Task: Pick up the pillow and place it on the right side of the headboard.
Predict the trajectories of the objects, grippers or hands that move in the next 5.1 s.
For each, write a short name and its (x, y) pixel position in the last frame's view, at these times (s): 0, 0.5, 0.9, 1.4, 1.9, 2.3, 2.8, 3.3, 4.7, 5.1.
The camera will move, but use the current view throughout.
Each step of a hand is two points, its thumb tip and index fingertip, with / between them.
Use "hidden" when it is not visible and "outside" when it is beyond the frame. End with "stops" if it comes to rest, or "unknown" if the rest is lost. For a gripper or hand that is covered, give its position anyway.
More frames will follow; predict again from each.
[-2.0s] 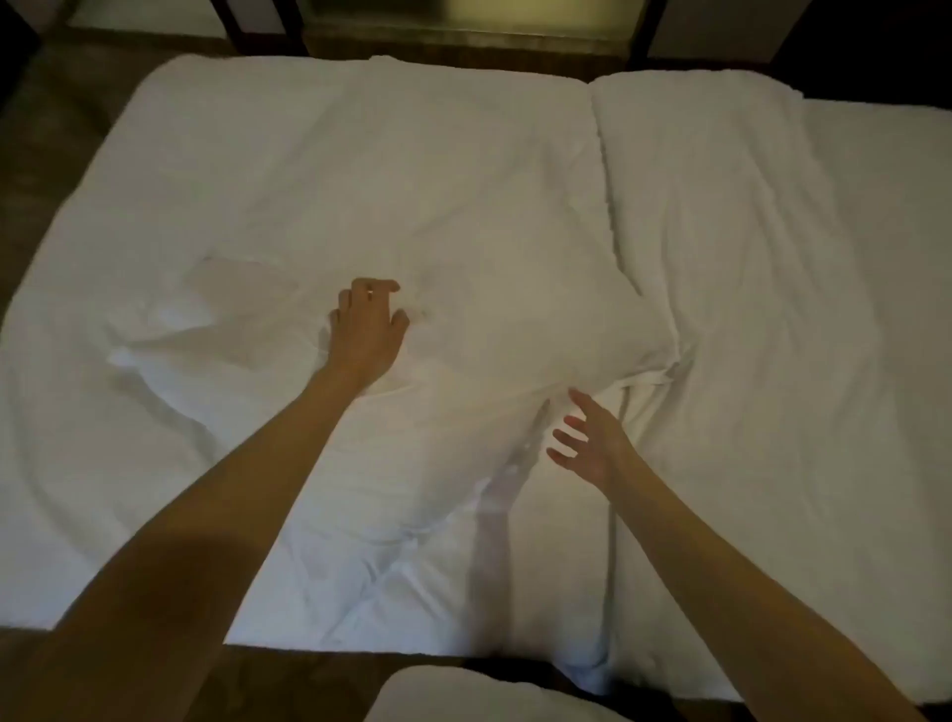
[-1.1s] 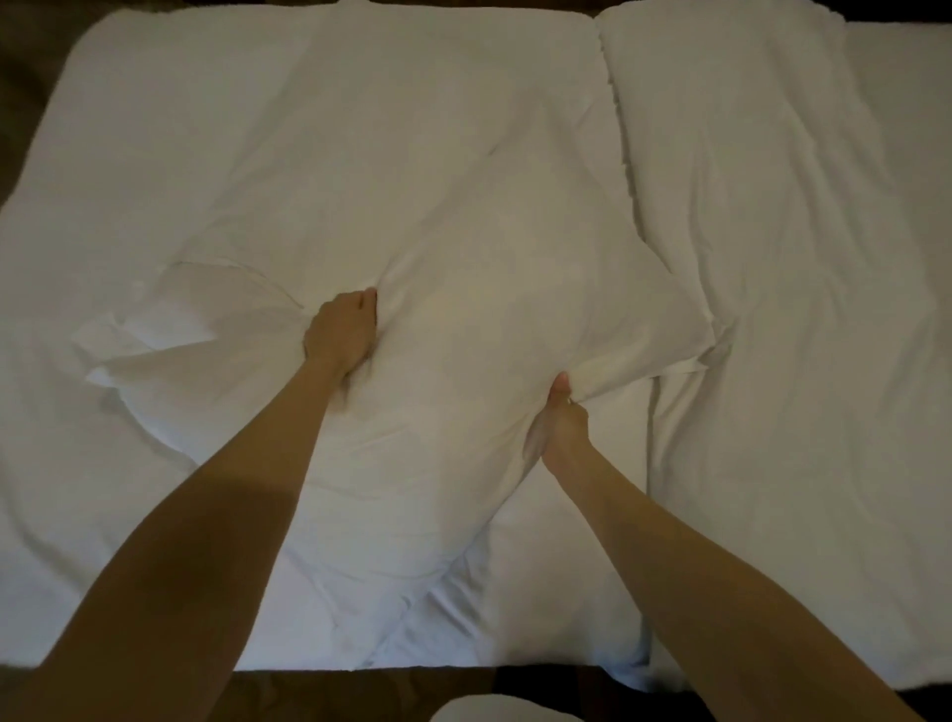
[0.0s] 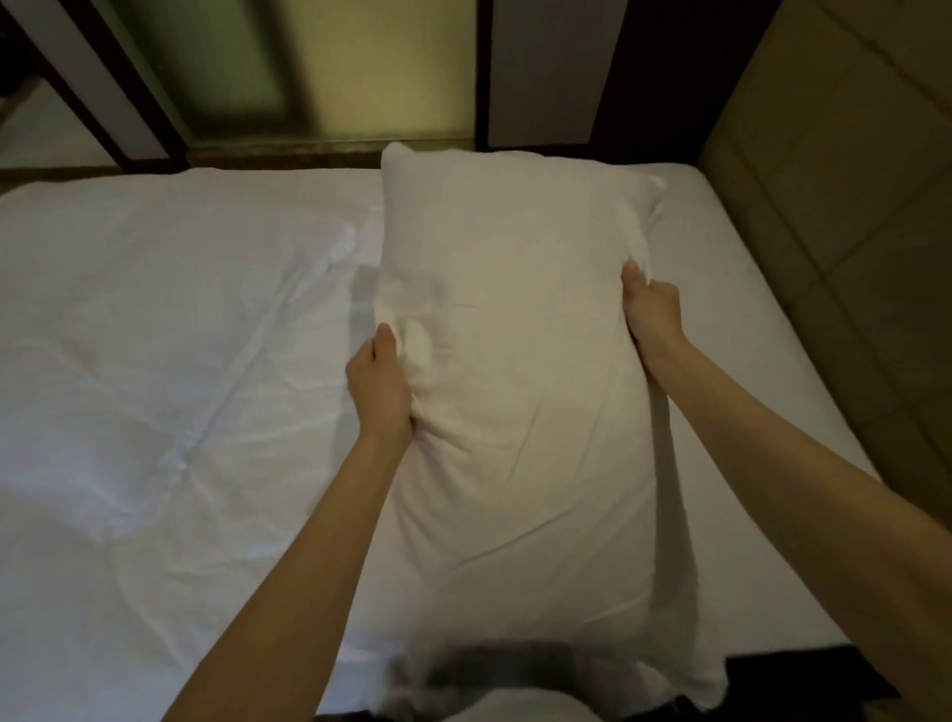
plain white pillow: (521, 395) (584, 450) (583, 446) (588, 439) (662, 379) (718, 217) (767, 111) (761, 178) (763, 204) (763, 204)
left hand: (387, 331)/(399, 363) (477, 434)/(483, 461) (498, 398)/(482, 404) (493, 393)/(506, 415) (550, 301)/(564, 321) (615, 150)/(628, 172) (670, 66)/(679, 95) (653, 140)/(657, 141) (661, 155)/(676, 156) (667, 168)/(681, 170)
right hand: (626, 261)/(615, 286) (674, 378)/(663, 396) (673, 399)/(697, 435) (679, 404)/(681, 440) (756, 300)/(767, 329) (843, 127)/(837, 164) outside/(887, 23) (772, 106)/(781, 117) (804, 175)/(807, 165) (799, 214)/(809, 186)

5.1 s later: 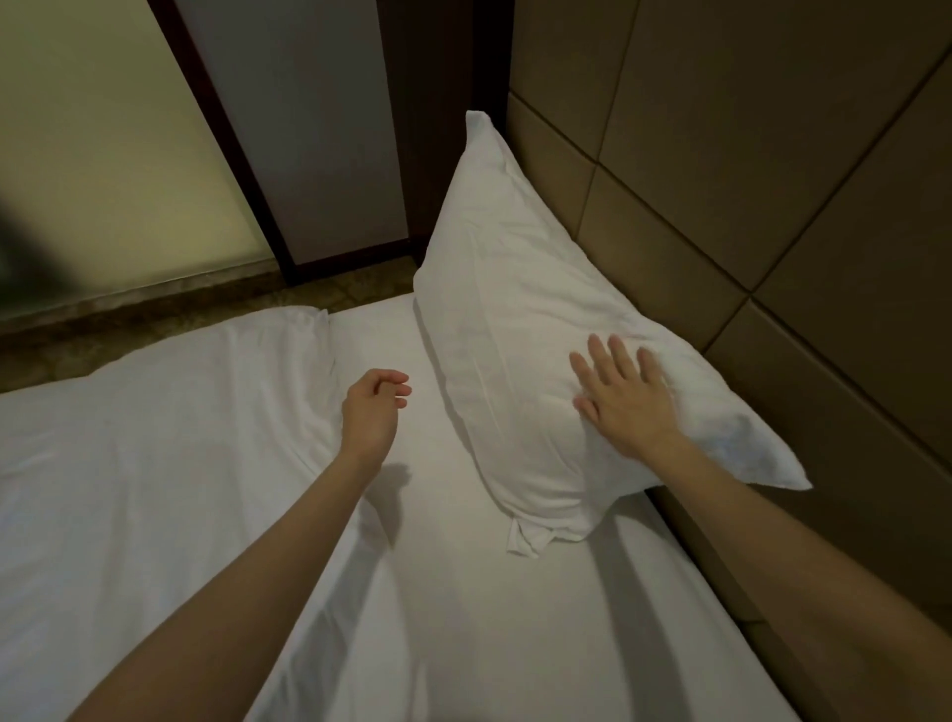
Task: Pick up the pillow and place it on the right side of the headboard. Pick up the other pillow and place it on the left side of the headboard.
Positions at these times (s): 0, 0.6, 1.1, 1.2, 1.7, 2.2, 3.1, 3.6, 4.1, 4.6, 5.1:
left hand: (380, 384)/(404, 379) (361, 490)/(397, 481) outside outside outside outside unknown
right hand: (582, 396)/(584, 351) (609, 442)/(601, 427) outside outside outside outside outside outside outside outside unknown

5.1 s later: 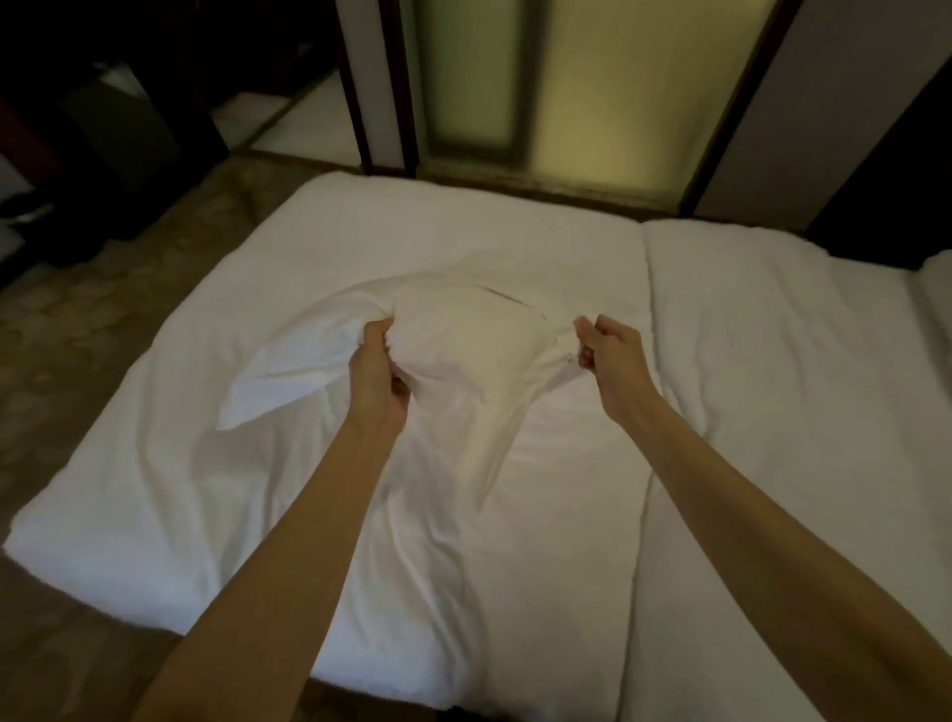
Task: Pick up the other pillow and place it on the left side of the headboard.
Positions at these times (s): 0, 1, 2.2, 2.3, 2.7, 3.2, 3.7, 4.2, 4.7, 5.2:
white pillow with flanged border: (454, 357) (534, 420) (557, 370) (587, 362) (888, 425) outside outside outside outside outside
left hand: (398, 322)/(406, 325) (326, 370)/(331, 355) (417, 317)/(400, 279) (438, 297)/(418, 259) (681, 370)/(666, 324) outside outside outside outside outside
right hand: (576, 321)/(596, 341) (493, 326)/(511, 344) (545, 330)/(566, 315) (566, 311)/(580, 294) (879, 285)/(879, 280) outside outside outside outside outside

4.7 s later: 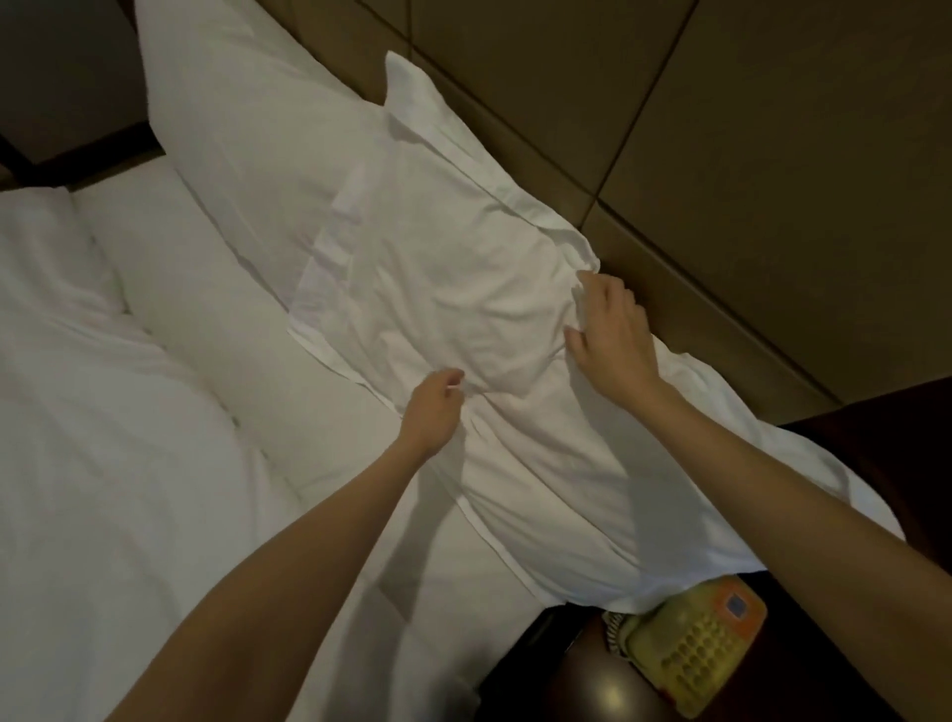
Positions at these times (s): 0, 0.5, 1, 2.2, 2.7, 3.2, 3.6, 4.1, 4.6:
plain white pillow: (253, 134) (253, 134) (253, 134) (253, 134) (253, 134) (253, 134) (253, 134) (253, 134) (254, 103)
white pillow with flanged border: (558, 409) (536, 411) (536, 411) (536, 411) (536, 411) (511, 347) (495, 372) (465, 331) (448, 313)
left hand: (450, 389)/(459, 373) (346, 380)/(372, 366) (266, 376)/(294, 361) (196, 344)/(220, 329) (227, 326)/(253, 311) (234, 308)/(262, 295) (242, 292)/(259, 280) (327, 206)/(289, 200) (334, 203)/(328, 195)
right hand: (573, 328)/(584, 279) (478, 327)/(492, 238) (424, 254)/(396, 209) (372, 337)/(363, 316) (428, 214)/(429, 148) (500, 62)/(500, 60) (431, 154)/(420, 119) (383, 182)/(396, 190) (391, 175)/(405, 186)

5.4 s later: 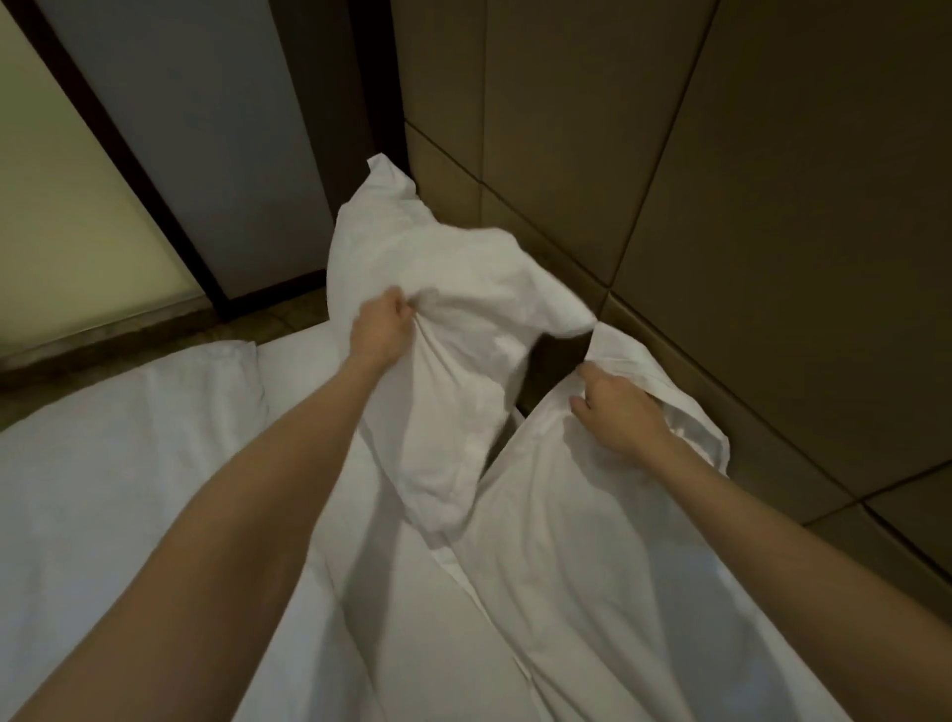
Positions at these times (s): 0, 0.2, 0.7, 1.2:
plain white pillow: (424, 327) (441, 340) (453, 342) (457, 359)
left hand: (399, 304)/(401, 317) (473, 408)/(479, 414) (461, 421)/(461, 380) (431, 437)/(450, 428)
right hand: (577, 387)/(581, 373) (573, 384)/(600, 360) (595, 319)/(596, 313) (646, 379)/(649, 383)

